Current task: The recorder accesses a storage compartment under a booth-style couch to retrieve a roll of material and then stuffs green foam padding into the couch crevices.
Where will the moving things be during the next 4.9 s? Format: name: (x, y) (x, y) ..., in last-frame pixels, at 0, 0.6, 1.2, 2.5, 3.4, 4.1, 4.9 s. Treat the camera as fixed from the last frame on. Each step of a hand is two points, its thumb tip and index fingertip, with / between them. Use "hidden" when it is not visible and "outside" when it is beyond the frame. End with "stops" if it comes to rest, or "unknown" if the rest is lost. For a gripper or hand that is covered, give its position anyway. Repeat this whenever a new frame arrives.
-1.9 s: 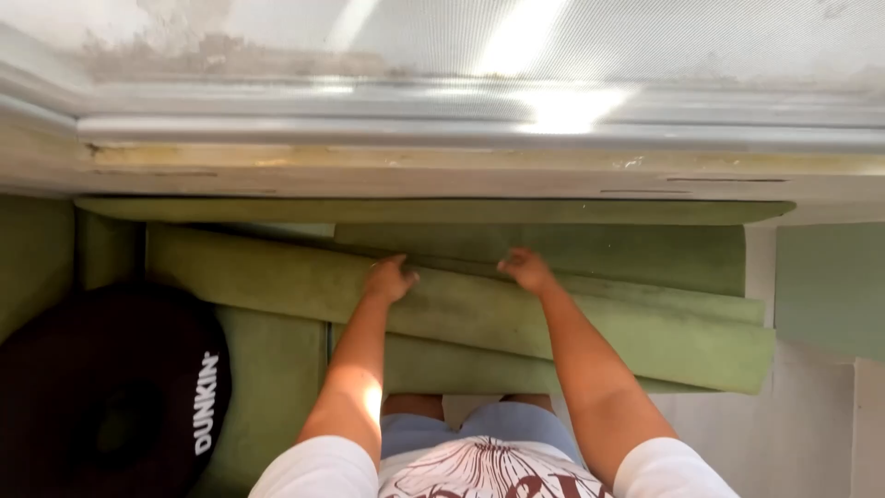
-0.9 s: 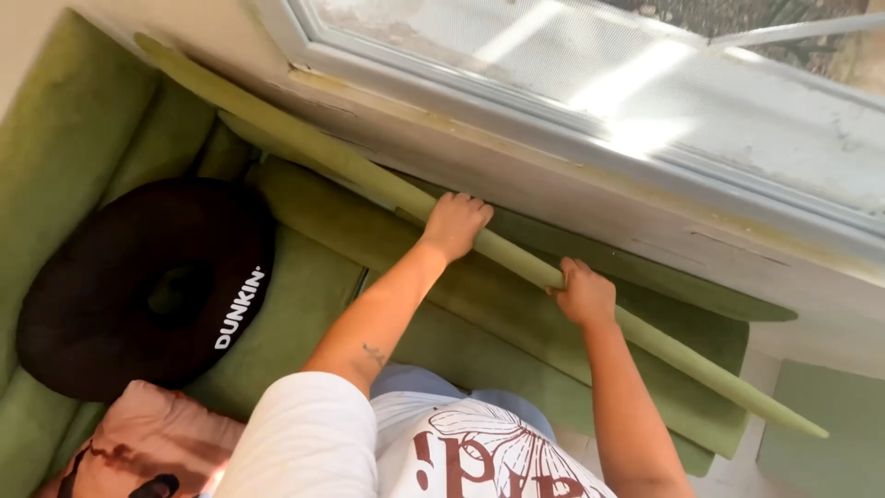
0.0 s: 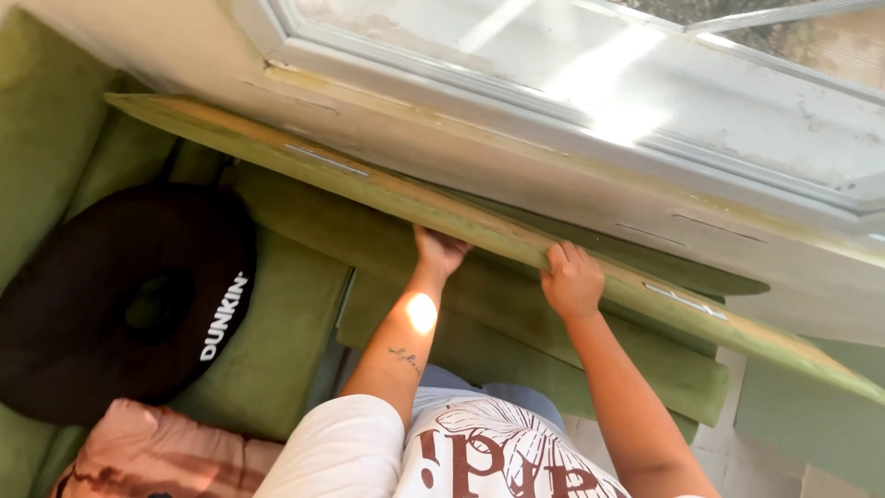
long green padded backrest panel: (477, 228) (495, 228) (475, 217) (495, 246) stops
long green padded backrest panel: (484, 286) (484, 286) (484, 286) (484, 286) (479, 306) (466, 332) (487, 447)
left hand: (418, 209)/(448, 202) (440, 205)/(478, 193) (424, 207)/(469, 212) (450, 251)/(452, 251) (453, 293)/(452, 283) (444, 317)/(459, 292) (455, 298)/(459, 304)
right hand: (546, 268)/(553, 258) (538, 252)/(545, 239) (531, 244)/(540, 223) (520, 301)/(520, 287) (499, 327)/(513, 286) (496, 340)/(503, 318) (547, 329)/(548, 322)

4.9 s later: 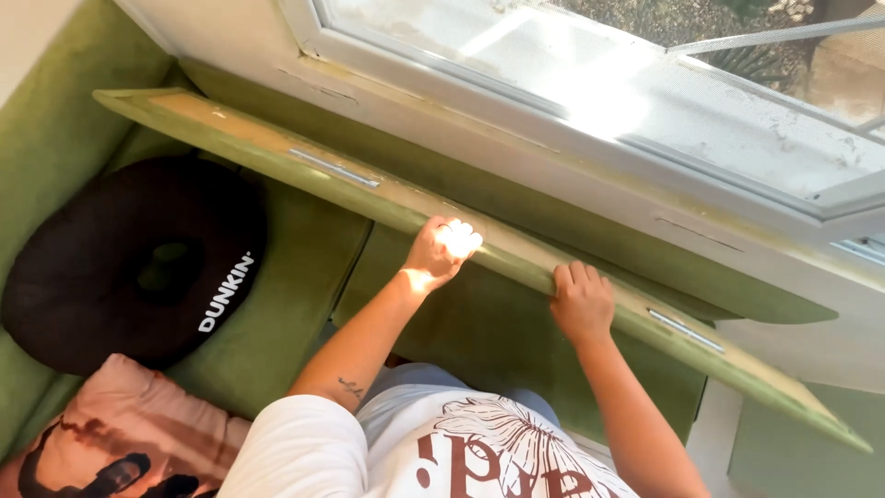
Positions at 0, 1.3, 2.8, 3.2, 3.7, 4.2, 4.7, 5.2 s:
long green padded backrest panel: (498, 252) (550, 151) (540, 129) (550, 128) (543, 149) (546, 157) (499, 130) (499, 130)
left hand: (461, 243)/(465, 248) (475, 171)/(483, 142) (462, 156)/(491, 115) (450, 147)/(464, 113) (451, 170)/(467, 118) (479, 180)/(489, 126) (477, 188)/(487, 130) (455, 245)/(457, 227)
right hand: (558, 292)/(561, 281) (570, 204)/(583, 173) (586, 201)/(609, 154) (589, 203)/(614, 167) (584, 218)/(602, 173) (592, 224)/(617, 176) (536, 226)/(546, 186) (513, 254)/(513, 222)

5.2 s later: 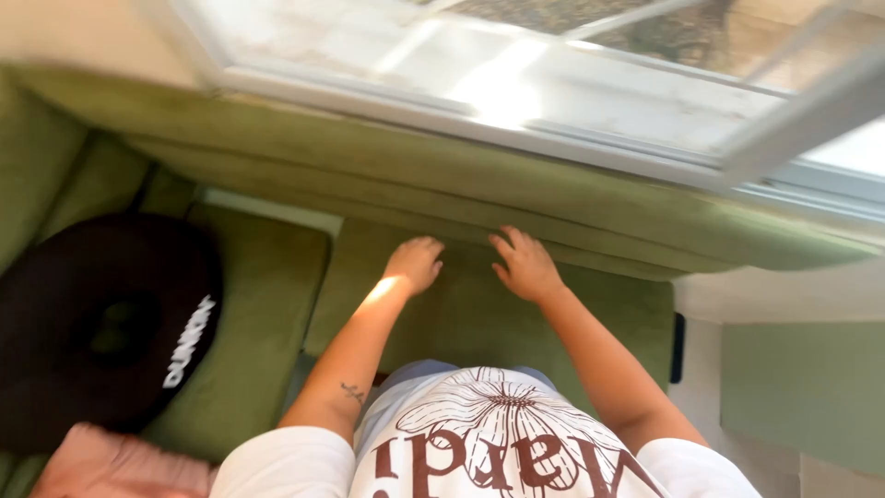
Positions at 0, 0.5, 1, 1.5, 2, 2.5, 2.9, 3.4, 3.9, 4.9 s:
left hand: (437, 263)/(438, 244) (580, 287)/(588, 269) (704, 350)/(716, 333) outside outside outside outside outside outside outside
right hand: (496, 267)/(493, 236) (597, 301)/(623, 270) (744, 385)/(775, 375) outside outside outside outside outside outside outside

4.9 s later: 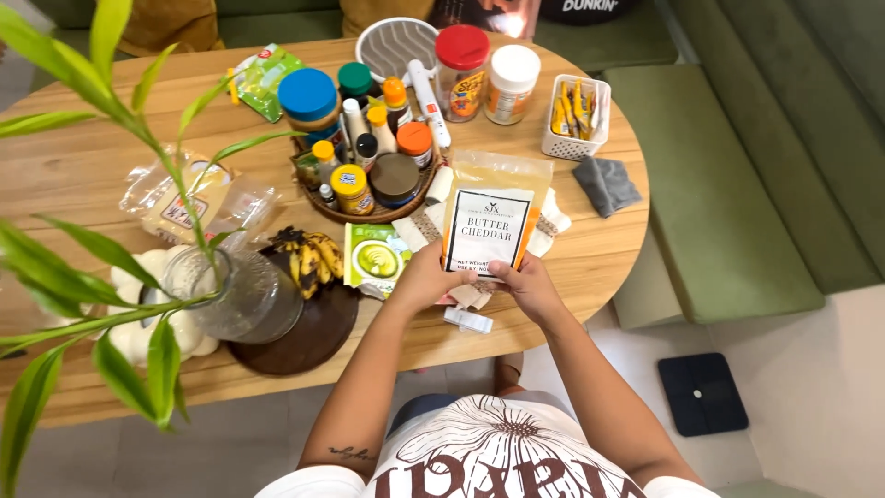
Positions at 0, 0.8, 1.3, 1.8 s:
orange and white butter cheddar packet: (489, 221) (471, 192) (491, 192) (479, 198)
left hand: (475, 270)/(465, 248) (474, 205)/(470, 206) (491, 171)/(475, 154) (523, 152)/(523, 147)
right hand: (494, 262)/(489, 252) (547, 204)/(524, 216) (577, 157)/(572, 162) (581, 143)/(583, 142)

